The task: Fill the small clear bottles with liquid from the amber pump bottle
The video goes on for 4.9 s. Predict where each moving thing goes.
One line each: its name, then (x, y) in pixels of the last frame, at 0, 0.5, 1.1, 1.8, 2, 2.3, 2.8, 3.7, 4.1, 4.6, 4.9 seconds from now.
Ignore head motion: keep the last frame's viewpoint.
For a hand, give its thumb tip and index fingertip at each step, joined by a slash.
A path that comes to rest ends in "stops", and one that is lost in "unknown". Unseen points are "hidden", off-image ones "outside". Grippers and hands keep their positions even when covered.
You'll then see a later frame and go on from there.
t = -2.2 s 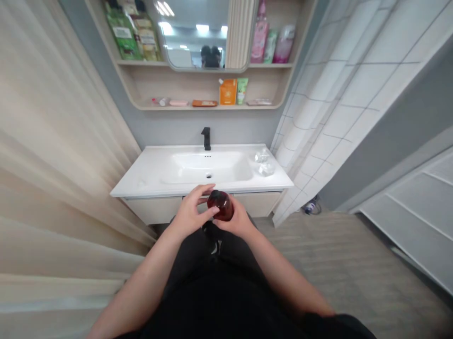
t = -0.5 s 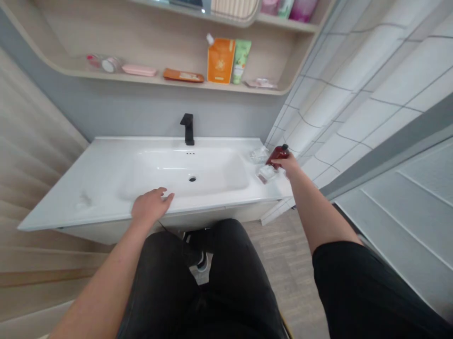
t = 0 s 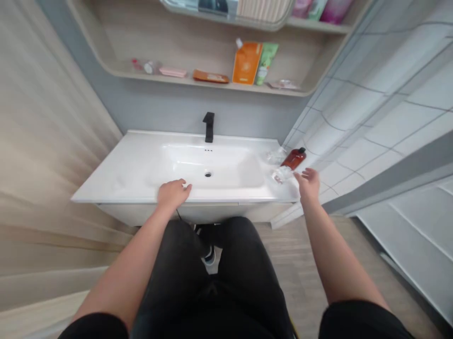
small clear bottle: (282, 174) (275, 169) (210, 173) (212, 173) (211, 175) stops
white pump top with tube: (118, 183) (118, 183) (118, 183) (153, 174) (164, 172) (179, 168) (204, 164) (209, 169) stops
left hand: (189, 185)/(185, 185) (189, 185)/(184, 187) (188, 185)/(184, 187) (124, 181)/(104, 176) (125, 182)/(115, 179) (184, 171)/(181, 166) (205, 168)/(206, 162) (209, 172)/(205, 158) (212, 174)/(207, 160) stops
right hand: (293, 173)/(304, 169) (262, 175)/(273, 168) (207, 180)/(214, 168) (207, 182)/(214, 170) stops

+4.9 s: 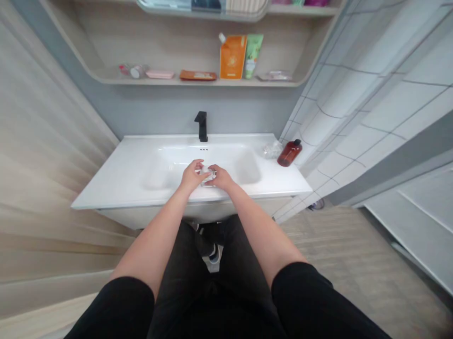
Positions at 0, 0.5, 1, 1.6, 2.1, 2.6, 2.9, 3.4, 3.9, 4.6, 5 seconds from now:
amber bottle: (290, 153) (290, 153) (290, 153) (290, 153) (290, 153) (290, 153) (290, 153) (290, 153) (284, 148) (301, 143) (237, 163)
small clear bottle: (209, 176) (209, 176) (208, 176) (208, 173) (222, 166) (277, 166) stops
white pump top with tube: (205, 169) (204, 170) (204, 169) (202, 168) (221, 159) (284, 159) stops
small black cap: (297, 142) (297, 142) (297, 142) (297, 142) (297, 142) (297, 142) (297, 142) (297, 142) (302, 138) (309, 131) (243, 150)
left hand: (209, 174)/(203, 162) (208, 173)/(204, 162) (209, 174)/(203, 161) (202, 173)/(199, 166) (196, 179)/(191, 182) stops
right hand: (205, 184)/(208, 170) (205, 184)/(207, 170) (204, 184)/(206, 170) (206, 179)/(212, 168) (217, 170)/(228, 162) (271, 167)/(286, 164) (271, 167)/(287, 164) (307, 140)/(315, 133) (280, 144)/(278, 138) (297, 136)/(309, 124) (235, 164)/(235, 147)

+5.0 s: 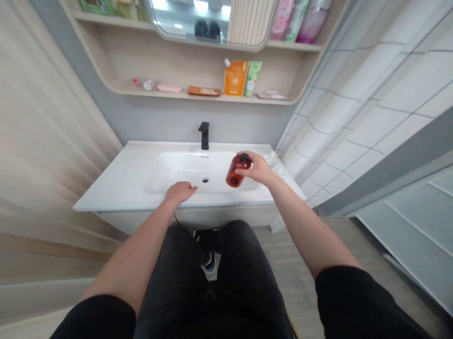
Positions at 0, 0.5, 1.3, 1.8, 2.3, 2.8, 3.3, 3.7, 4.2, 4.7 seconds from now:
amber bottle: (238, 170) (222, 185) (210, 178) (209, 179) (208, 179) (207, 180) (207, 181) (208, 180) (211, 175) (211, 176)
small black cap: (244, 158) (223, 173) (203, 176) (203, 178) (202, 177) (200, 178) (199, 178) (198, 176) (168, 176) (134, 176)
left hand: (196, 187)/(191, 191) (197, 187)/(191, 191) (201, 178)/(201, 174) (202, 175)/(202, 178) (202, 173)/(200, 181) (200, 172)/(199, 178) (199, 171)/(198, 178) (199, 173)/(199, 176) (192, 169)/(195, 170) (142, 175)/(134, 175)
right hand: (237, 171)/(237, 156) (217, 192)/(220, 176) (212, 187)/(212, 175) (213, 186)/(210, 175) (212, 186)/(209, 176) (210, 187)/(208, 175) (208, 189)/(206, 175) (209, 188)/(207, 174) (208, 184)/(212, 172) (208, 184)/(211, 170)

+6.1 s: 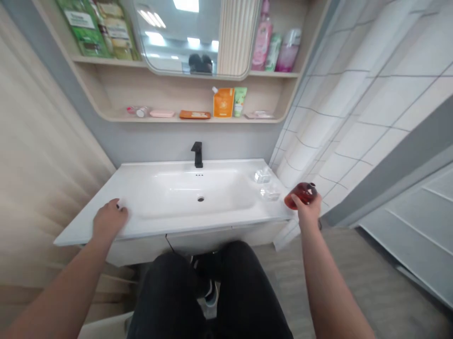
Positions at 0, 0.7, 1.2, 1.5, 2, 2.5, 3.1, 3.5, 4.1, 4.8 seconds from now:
small clear bottle: (270, 193) (270, 193) (266, 191) (253, 192) (200, 204) (194, 199) (202, 203) stops
white pump top with tube: (276, 186) (276, 186) hidden hidden hidden (194, 195) (202, 198) stops
left hand: (124, 207)/(117, 201) (123, 208)/(115, 201) (124, 208)/(119, 202) (125, 207)/(116, 199) (209, 214)/(204, 192) (203, 206)/(194, 193) (202, 198)/(202, 199) (205, 203)/(200, 196) stops
right hand: (291, 195)/(308, 190) (284, 183)/(286, 177) (269, 185)/(271, 185) (254, 182)/(257, 181) (200, 197)/(203, 195) (198, 212)/(199, 193) (197, 215)/(203, 201) stops

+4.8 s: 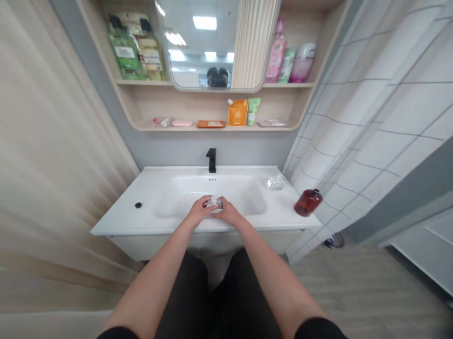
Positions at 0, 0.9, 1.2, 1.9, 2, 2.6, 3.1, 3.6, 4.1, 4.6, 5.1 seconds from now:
white pump top with tube: (214, 200) (214, 199) (212, 197) (209, 191) (209, 189) (162, 209) (131, 213) stops
left hand: (217, 207)/(214, 199) (217, 205)/(215, 199) (217, 200)/(213, 197) (211, 195)/(211, 187) (210, 194)/(211, 186) (167, 210)/(160, 208) (137, 215)/(128, 214) (145, 211)/(135, 202) (215, 215)/(215, 200) stops
right hand: (209, 217)/(215, 204) (209, 217)/(216, 204) (209, 217)/(216, 205) (209, 216)/(216, 204) (209, 216)/(217, 204) (210, 216)/(216, 204) (210, 215)/(217, 203) (210, 216)/(216, 203) (211, 216)/(216, 203) (211, 216)/(215, 201) (210, 218)/(214, 195)

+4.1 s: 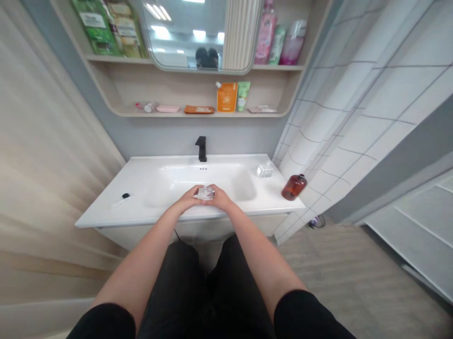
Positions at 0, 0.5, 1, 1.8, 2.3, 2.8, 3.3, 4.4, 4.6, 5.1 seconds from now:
amber bottle: (294, 186) (294, 186) (294, 186) (294, 186) (263, 180) (217, 186) (214, 190) stops
small clear bottle: (205, 194) (205, 194) (204, 193) (198, 189) (197, 188) stops
left hand: (206, 203)/(205, 188) (207, 201)/(203, 190) (207, 201)/(203, 189) (204, 195)/(197, 185) (203, 193)/(196, 184) (202, 192)/(195, 183) (201, 195)/(194, 183) (201, 195)/(190, 183) (201, 194)/(189, 183) (201, 193)/(191, 178)
right hand: (202, 204)/(206, 192) (202, 204)/(205, 189) (201, 206)/(204, 183) (286, 189)/(315, 185) (254, 186)/(265, 176) (214, 197)/(218, 182) (213, 201)/(213, 185) stops

